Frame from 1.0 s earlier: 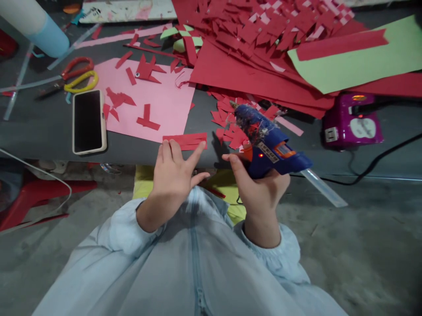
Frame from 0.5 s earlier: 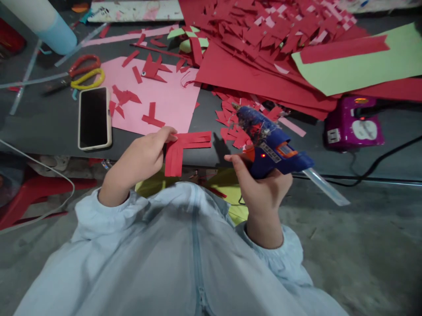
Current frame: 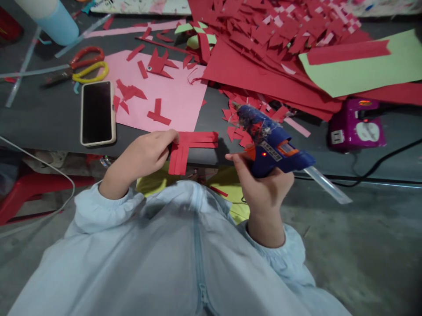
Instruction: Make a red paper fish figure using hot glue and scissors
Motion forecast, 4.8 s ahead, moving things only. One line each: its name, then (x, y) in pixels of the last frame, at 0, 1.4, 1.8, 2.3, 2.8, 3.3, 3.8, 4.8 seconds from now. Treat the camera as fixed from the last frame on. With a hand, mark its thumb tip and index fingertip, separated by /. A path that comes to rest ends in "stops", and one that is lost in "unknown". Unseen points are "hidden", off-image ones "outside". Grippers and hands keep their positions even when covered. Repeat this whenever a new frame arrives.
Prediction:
blue hot glue gun: (272, 145) (261, 150) (257, 152) (256, 154) (251, 151) (250, 151) (248, 152) (245, 153)
left hand: (165, 148)/(178, 145) (169, 158)/(179, 149) (174, 150)/(178, 148) (171, 156)/(177, 150) (171, 160)/(178, 151) (171, 160)/(179, 149) (172, 160)/(179, 151) (169, 156)/(180, 151)
right hand: (234, 155)/(238, 158) (227, 161)/(230, 165) (223, 164)/(231, 165) (225, 164)/(232, 164) (222, 164)/(230, 164) (221, 163)/(230, 164) stops

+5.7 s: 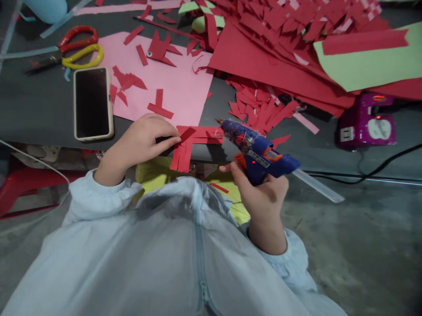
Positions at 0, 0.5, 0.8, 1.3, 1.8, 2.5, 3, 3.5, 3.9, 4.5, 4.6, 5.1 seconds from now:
blue hot glue gun: (257, 152) (236, 158) (224, 162) (217, 160) (218, 159) (216, 158) (219, 159) (229, 158) (246, 154) (284, 144) (282, 143) (276, 144)
left hand: (180, 140)/(179, 143) (181, 129)/(181, 135) (181, 127)/(179, 136) (180, 127)/(178, 138) (180, 128)/(177, 140) (181, 127)/(178, 139) (180, 128)/(179, 139) (180, 128)/(177, 139) (179, 129)/(178, 140) (166, 148)/(179, 147) (162, 147)/(179, 146) (162, 145)/(181, 147)

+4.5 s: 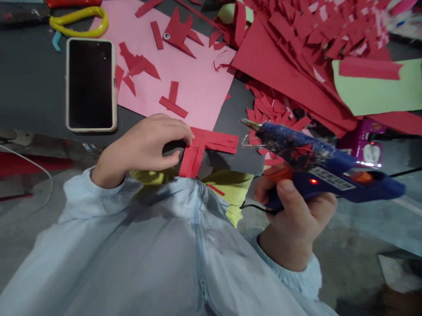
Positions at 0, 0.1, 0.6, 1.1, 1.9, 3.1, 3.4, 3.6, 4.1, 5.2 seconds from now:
blue hot glue gun: (318, 164) (314, 162) (305, 162) (301, 162) (297, 165) (329, 182) (332, 181) (336, 185) (336, 191) (370, 216)
woven red paper strips: (201, 144) (201, 144) (202, 144) (201, 143) (201, 143) (204, 142) (200, 142) (199, 141) (197, 138) (289, 221)
left hand: (177, 150)/(191, 149) (173, 147)/(190, 148) (172, 145)/(191, 149) (173, 147)/(188, 156) (171, 146)/(188, 152) (197, 139)/(205, 129) (194, 139)/(199, 132) (194, 140)/(199, 131) (190, 138)/(187, 127) (322, 252)/(273, 230)
right hand: (273, 179)/(268, 179) (272, 178)/(266, 179) (267, 176)/(261, 177) (265, 175)/(257, 174) (264, 180)/(255, 178) (290, 191)/(275, 185) (291, 192)/(278, 184) (297, 195)/(282, 187) (295, 200)/(287, 194) (322, 252)/(297, 192)

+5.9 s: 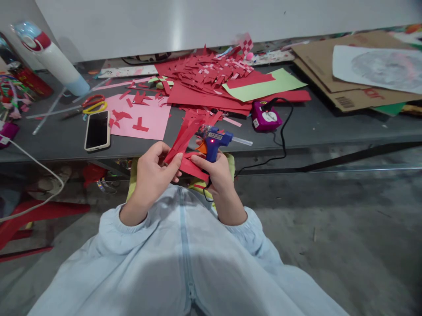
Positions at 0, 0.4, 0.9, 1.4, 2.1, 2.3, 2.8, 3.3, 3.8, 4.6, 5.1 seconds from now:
blue hot glue gun: (214, 140) (215, 139) (223, 136) (211, 141) (210, 140) (209, 141) (209, 142) (232, 134) (204, 137) (221, 135) (223, 134)
woven red paper strips: (183, 150) (178, 150) (175, 150) (177, 150) (181, 154) (180, 154) (180, 154) (177, 160) (182, 173) (191, 165) (191, 164)
left hand: (185, 155)/(173, 160) (183, 152)/(170, 157) (177, 151)/(165, 154) (178, 150)/(171, 148) (181, 152)/(173, 158) (182, 153)/(175, 158) (183, 152)/(174, 158) (179, 159)/(174, 158) (185, 172)/(171, 174) (187, 170)/(179, 168) (179, 162)/(179, 167)
right hand: (189, 157)/(197, 145) (191, 159)/(198, 145) (199, 152)/(205, 145) (187, 161)/(195, 147) (186, 157)/(196, 149) (184, 160)/(197, 152) (186, 160)/(196, 154) (213, 142)/(215, 142) (184, 166)/(191, 149) (194, 158)/(206, 144) (196, 157)/(207, 143)

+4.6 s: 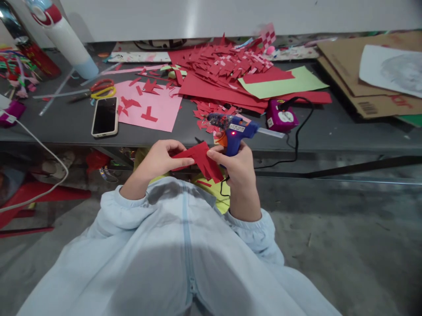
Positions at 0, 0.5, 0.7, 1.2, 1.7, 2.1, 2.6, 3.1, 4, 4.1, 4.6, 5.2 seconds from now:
blue hot glue gun: (235, 129) (237, 129) (236, 128) (241, 126) (235, 128) (235, 129) (241, 128) (236, 131) (249, 128) (251, 127) (252, 125) (264, 120)
woven red paper strips: (200, 158) (200, 158) (200, 156) (203, 153) (199, 155) (198, 154) (201, 151) (195, 152) (203, 145) (204, 144) (203, 140) (210, 135)
left hand: (196, 163)/(187, 161) (189, 154)/(187, 160) (195, 156)/(181, 164) (182, 165)/(181, 157) (186, 160)/(185, 158) (191, 156)/(184, 159) (180, 150)/(179, 158) (193, 147)/(188, 153) (175, 145)/(167, 150) (177, 146)/(169, 151) (213, 162)/(206, 170) (204, 165)/(197, 177)
right hand: (205, 151)/(217, 138) (206, 150)/(217, 138) (205, 149)/(218, 139) (209, 146)/(223, 138) (204, 147)/(217, 137) (203, 148)/(217, 138) (208, 146)/(222, 139) (202, 148)/(218, 140) (214, 141)/(229, 135) (215, 139)/(229, 134) (213, 136)/(230, 131) (224, 127)/(240, 122)

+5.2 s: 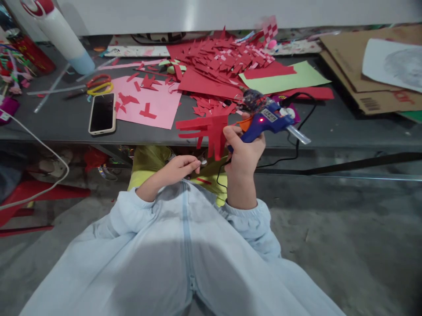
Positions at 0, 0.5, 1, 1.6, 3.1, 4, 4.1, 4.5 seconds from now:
blue hot glue gun: (266, 117) (270, 115) (256, 124) (238, 128) (205, 145) (238, 119) (232, 114) (212, 111)
woven red paper strips: (210, 132) (212, 130) (204, 139) (190, 143) (180, 148) (179, 128) stops
left hand: (204, 163)/(197, 175) (186, 165)/(191, 162) (183, 151)/(183, 151) (189, 140)/(183, 143) (185, 145)/(183, 162) (165, 127)/(164, 124) (162, 129)/(164, 127) (170, 137)/(175, 132)
right hand: (224, 124)/(240, 118) (227, 125)/(243, 119) (215, 134)/(234, 131) (200, 140)/(210, 138) (186, 159)/(192, 153) (209, 130)/(214, 130) (205, 129)/(210, 129) (193, 125)/(199, 122)

